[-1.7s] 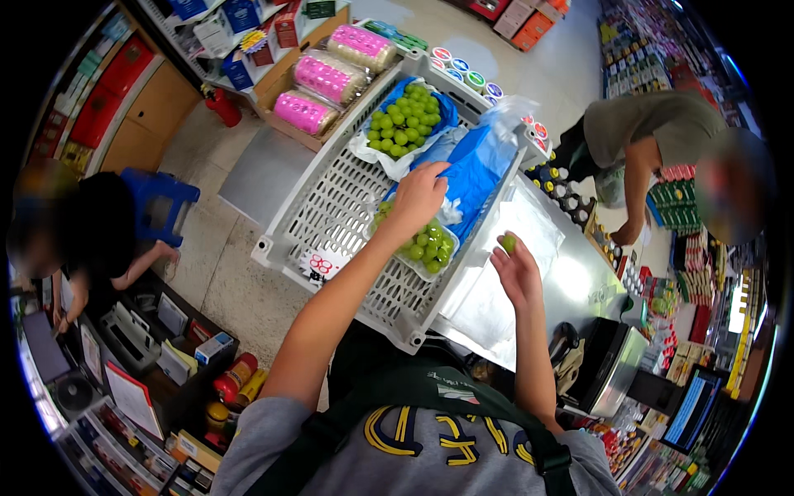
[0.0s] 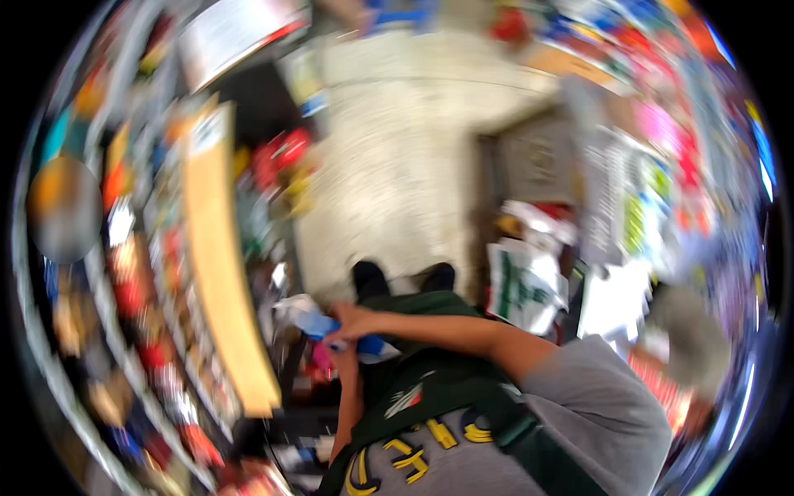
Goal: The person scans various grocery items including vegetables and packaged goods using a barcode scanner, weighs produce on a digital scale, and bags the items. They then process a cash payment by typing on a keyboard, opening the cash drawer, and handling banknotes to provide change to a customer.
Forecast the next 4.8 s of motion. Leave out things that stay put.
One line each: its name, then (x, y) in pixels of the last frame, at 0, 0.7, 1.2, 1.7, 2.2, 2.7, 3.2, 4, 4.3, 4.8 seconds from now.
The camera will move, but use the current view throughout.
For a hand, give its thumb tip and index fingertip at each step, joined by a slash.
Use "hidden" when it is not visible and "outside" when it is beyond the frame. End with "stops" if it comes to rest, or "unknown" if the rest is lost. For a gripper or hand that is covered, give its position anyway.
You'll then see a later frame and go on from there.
blue and white plastic fruit wrapper: (323, 326) (660, 243) (658, 229) (642, 226) (665, 237) stops
left hand: (353, 335)/(340, 328) (627, 238)/(646, 238) (645, 211)/(647, 208) (643, 165)/(642, 161) (525, 16)/(522, 18) (587, 56)/(586, 62) (501, 18)/(498, 19) (523, 37)/(519, 40) (515, 68)/(510, 69) (502, 93)/(496, 91)
right hand: (328, 335)/(331, 309) (657, 264)/(663, 278) (662, 241)/(678, 245) (629, 219)/(649, 214) (660, 220)/(666, 223) (565, 87)/(586, 103) (587, 88)/(604, 98) (587, 90)/(603, 95) (580, 84)/(592, 90) (509, 134)/(517, 138)

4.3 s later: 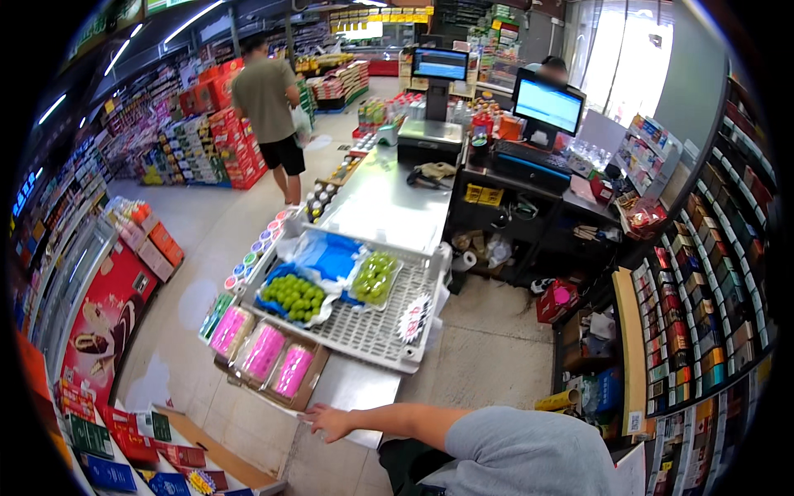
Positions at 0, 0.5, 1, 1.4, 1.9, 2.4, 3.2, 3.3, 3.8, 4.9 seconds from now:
black handheld barcode scanner: (422, 179) (422, 179) (422, 179) (422, 179) (422, 179) (422, 179) (422, 179) (422, 179) (425, 189) (455, 180)
left hand: (369, 477)/(374, 477) (416, 452)/(417, 456) (444, 239)/(433, 233) (394, 232)/(374, 229) (392, 235)/(375, 228) (438, 230)/(417, 222) (439, 221)/(422, 214) (439, 219)/(422, 212) (438, 219)/(422, 214) (436, 226)/(419, 219)
right hand: (331, 441)/(312, 431) (451, 409)/(434, 406) (492, 277)/(488, 277) (503, 246)/(502, 246) (465, 234)/(459, 232) (451, 235)/(438, 225) (455, 224)/(448, 221) (453, 211)/(449, 208) (439, 198)/(436, 191) (457, 193)/(453, 192)

